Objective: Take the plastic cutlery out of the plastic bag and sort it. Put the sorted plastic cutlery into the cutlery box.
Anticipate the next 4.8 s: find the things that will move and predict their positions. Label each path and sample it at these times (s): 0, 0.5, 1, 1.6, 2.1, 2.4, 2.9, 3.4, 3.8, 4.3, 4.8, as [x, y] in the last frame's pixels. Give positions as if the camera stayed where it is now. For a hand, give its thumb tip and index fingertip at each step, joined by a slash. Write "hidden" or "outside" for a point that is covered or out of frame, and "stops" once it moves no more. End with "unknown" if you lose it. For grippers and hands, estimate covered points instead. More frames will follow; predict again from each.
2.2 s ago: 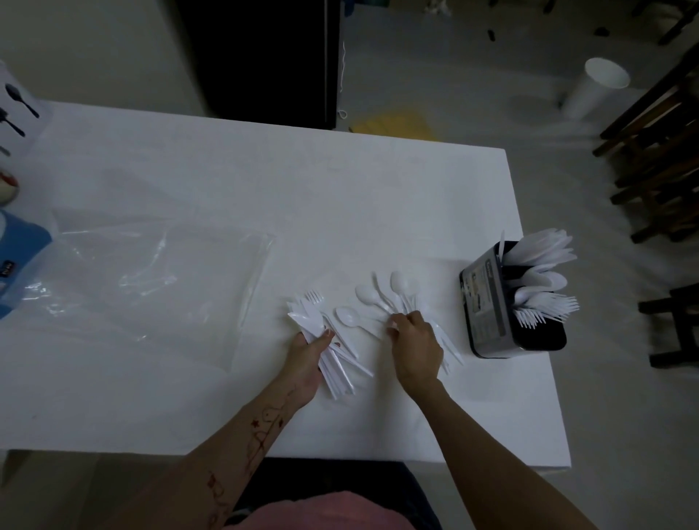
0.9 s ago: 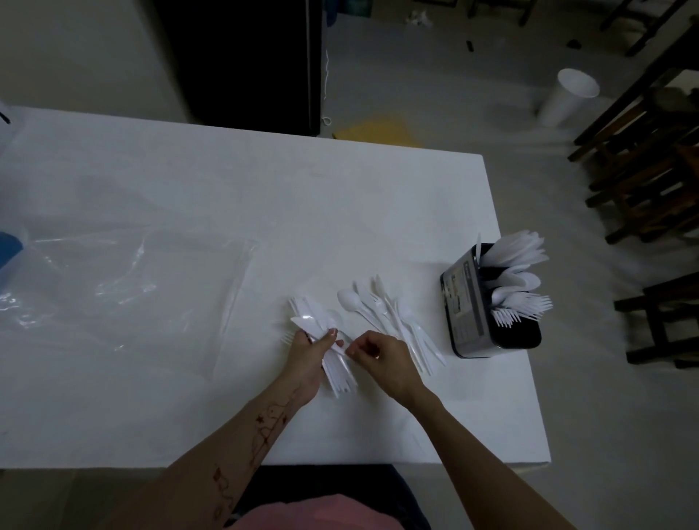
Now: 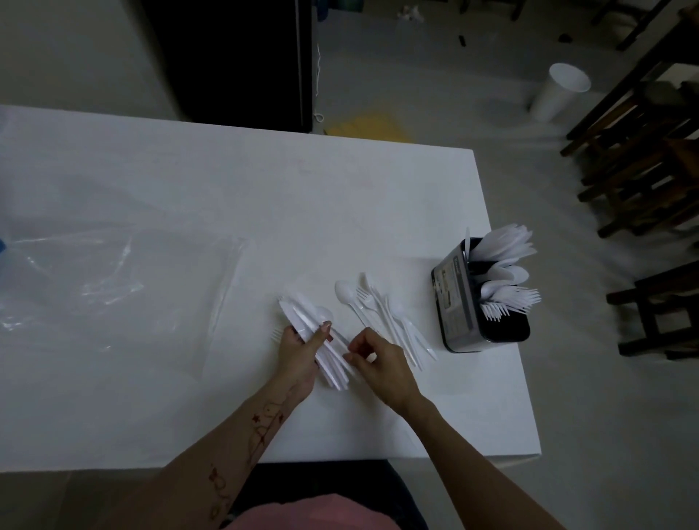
bunch of white plastic knives: [315, 340] [308, 347] [304, 349] [301, 350] [305, 349] [306, 351] [307, 352] [296, 352] [291, 350] [306, 332] [376, 273]
left hand: [332, 327]/[324, 325] [321, 333]/[319, 324] [317, 335]/[316, 330] [313, 333]/[314, 329] [319, 333]/[319, 329] [320, 334]/[319, 328] [321, 336]/[321, 331] [307, 334]/[307, 330] [306, 336]/[300, 328] [328, 323]/[326, 315] [387, 264]/[384, 256]
right hand: [348, 355]/[353, 354] [368, 351]/[365, 327] [389, 342]/[399, 327] [359, 344]/[366, 338] [372, 337]/[372, 342] [366, 343]/[370, 336] [387, 332]/[392, 327] [361, 354]/[375, 347] [376, 342]/[379, 342] [335, 360]/[337, 358] [438, 297]/[434, 291]

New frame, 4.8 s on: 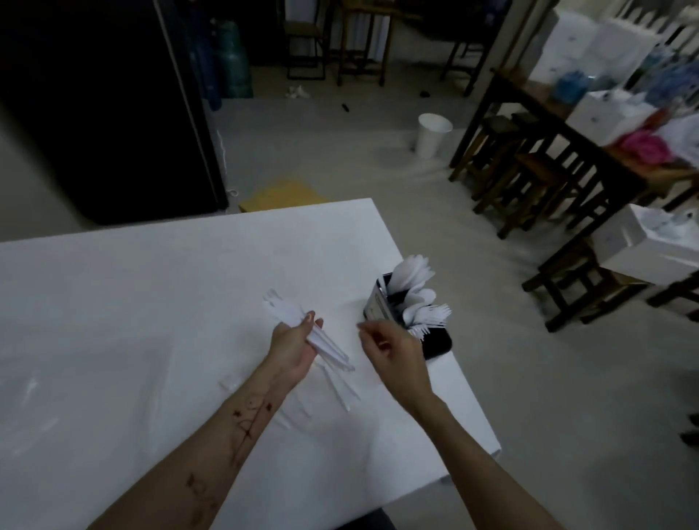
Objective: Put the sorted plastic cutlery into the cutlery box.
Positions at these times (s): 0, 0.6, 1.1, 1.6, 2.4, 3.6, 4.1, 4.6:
bunch of white plastic knives: [309, 330] [343, 256] [381, 250] hidden hidden hidden hidden hidden
bunch of white plastic spoons: hidden hidden hidden hidden hidden [227, 424] [238, 405] [211, 427]
left hand: [316, 319]/[313, 312] [354, 249]/[340, 246] [395, 252]/[383, 247] [411, 276]/[401, 269] [300, 392]/[291, 361] [218, 422]/[226, 417] [256, 395]/[257, 389] [207, 413]/[222, 411]
right hand: [365, 337]/[361, 332] [405, 265]/[405, 265] [414, 246]/[402, 252] [397, 252]/[383, 236] [328, 338]/[318, 325] [292, 404]/[302, 401] [270, 418]/[279, 419] [293, 404]/[303, 400]

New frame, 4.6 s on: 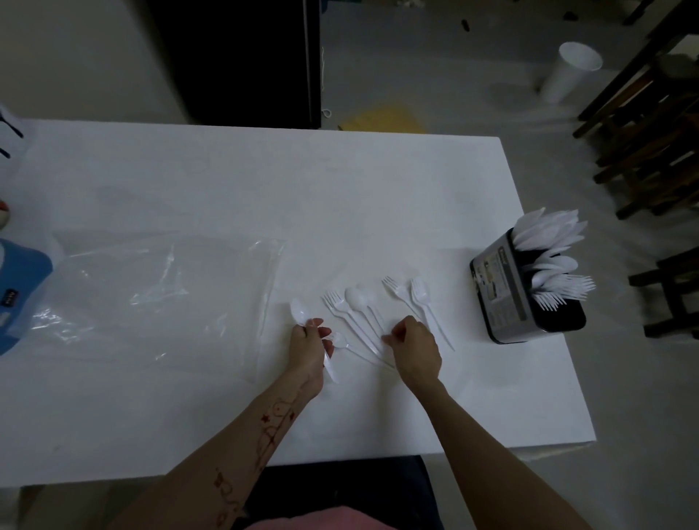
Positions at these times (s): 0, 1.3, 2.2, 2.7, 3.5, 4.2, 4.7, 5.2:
bunch of white plastic spoons: [312, 334] [336, 331] [344, 330] [347, 334] [397, 327] [523, 234] [540, 261] hidden
left hand: [311, 321]/[324, 323] [350, 312]/[349, 320] [354, 327]/[358, 323] [358, 328]/[359, 328] [398, 315]/[404, 316] [521, 228]/[530, 224] [543, 261]/[536, 258] [469, 289]/[461, 269]
right hand: [387, 335]/[396, 334] [381, 331]/[378, 336] [405, 331]/[409, 331] [428, 325]/[434, 325] [416, 329]/[413, 329] [566, 262]/[555, 258] [603, 251]/[589, 227] [521, 265]/[516, 243]

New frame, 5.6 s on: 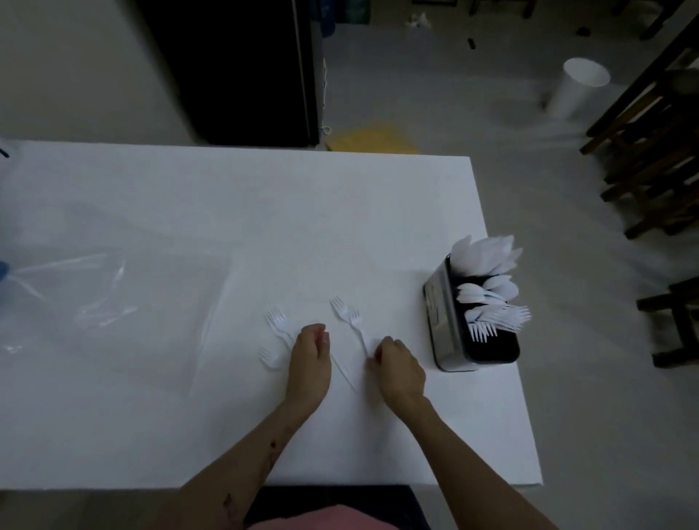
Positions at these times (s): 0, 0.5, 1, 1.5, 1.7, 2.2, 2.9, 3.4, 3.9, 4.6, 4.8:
bunch of white plastic forks: hidden [314, 345] [316, 349] [291, 354] [279, 362] [252, 367] [243, 366] [239, 364] [264, 368] [352, 315] [403, 299]
left hand: [324, 333]/[321, 326] [318, 327]/[317, 331] [310, 325]/[314, 327] [290, 336]/[300, 337] [279, 342]/[284, 343] [250, 346]/[258, 350] [249, 356]/[249, 349] [237, 351]/[245, 351] [255, 343]/[276, 360] [357, 297]/[366, 293] [407, 283]/[411, 275]
right hand: [372, 358]/[381, 357] [360, 342]/[372, 339] [331, 353]/[335, 356] [322, 356]/[319, 363] [306, 360]/[313, 367] [296, 351]/[302, 351] [290, 348]/[296, 349] [290, 384]/[302, 372] [273, 372]/[279, 373] [451, 332]/[455, 324] [482, 323]/[487, 318]

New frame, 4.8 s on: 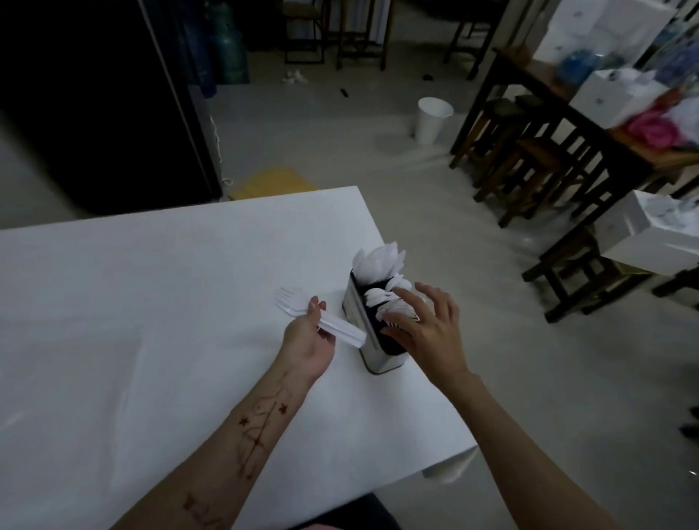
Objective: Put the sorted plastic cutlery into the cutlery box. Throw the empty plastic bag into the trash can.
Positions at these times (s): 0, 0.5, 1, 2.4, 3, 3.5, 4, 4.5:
bunch of white plastic forks: [319, 318] [354, 298] hidden hidden hidden hidden hidden hidden
black and grey cutlery box: [378, 323] [378, 323] [378, 323] [263, 251] [269, 247] stops
clear plastic bag: [60, 410] [60, 410] [60, 410] [60, 410] [60, 410] [38, 405] [163, 380] [113, 387]
left hand: [318, 303]/[321, 295] [361, 296]/[363, 289] [395, 317]/[394, 305] [187, 238]/[215, 229] [179, 268]/[181, 269] [34, 463]/[18, 456] [91, 440]/[87, 415] outside
right hand: [388, 319]/[391, 314] [401, 295]/[401, 294] [391, 292]/[382, 278] [295, 251]/[286, 210] [287, 263]/[310, 236] [73, 412]/[125, 396] [179, 355]/[183, 331] [29, 417]/[30, 400]

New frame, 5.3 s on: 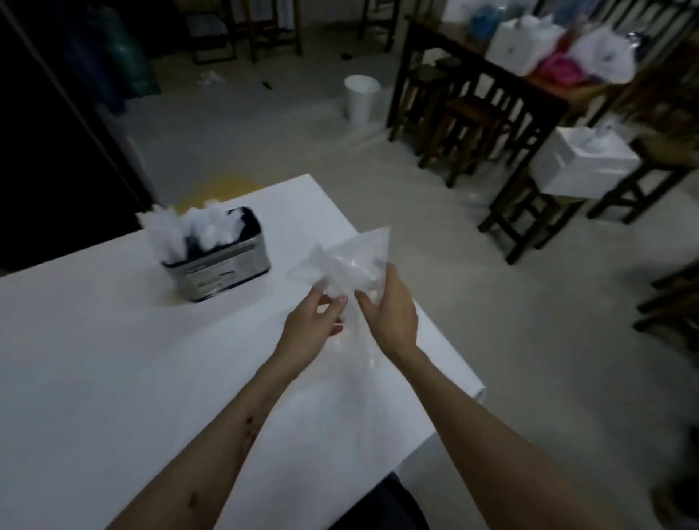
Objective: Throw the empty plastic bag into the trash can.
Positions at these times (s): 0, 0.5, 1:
clear plastic bag: [347, 280] [477, 251] [423, 306]
left hand: [343, 292]/[333, 277] [458, 279]/[444, 282] [406, 331]/[404, 334]
right hand: [356, 287]/[378, 265] [471, 279]/[470, 271] [423, 331]/[419, 328]

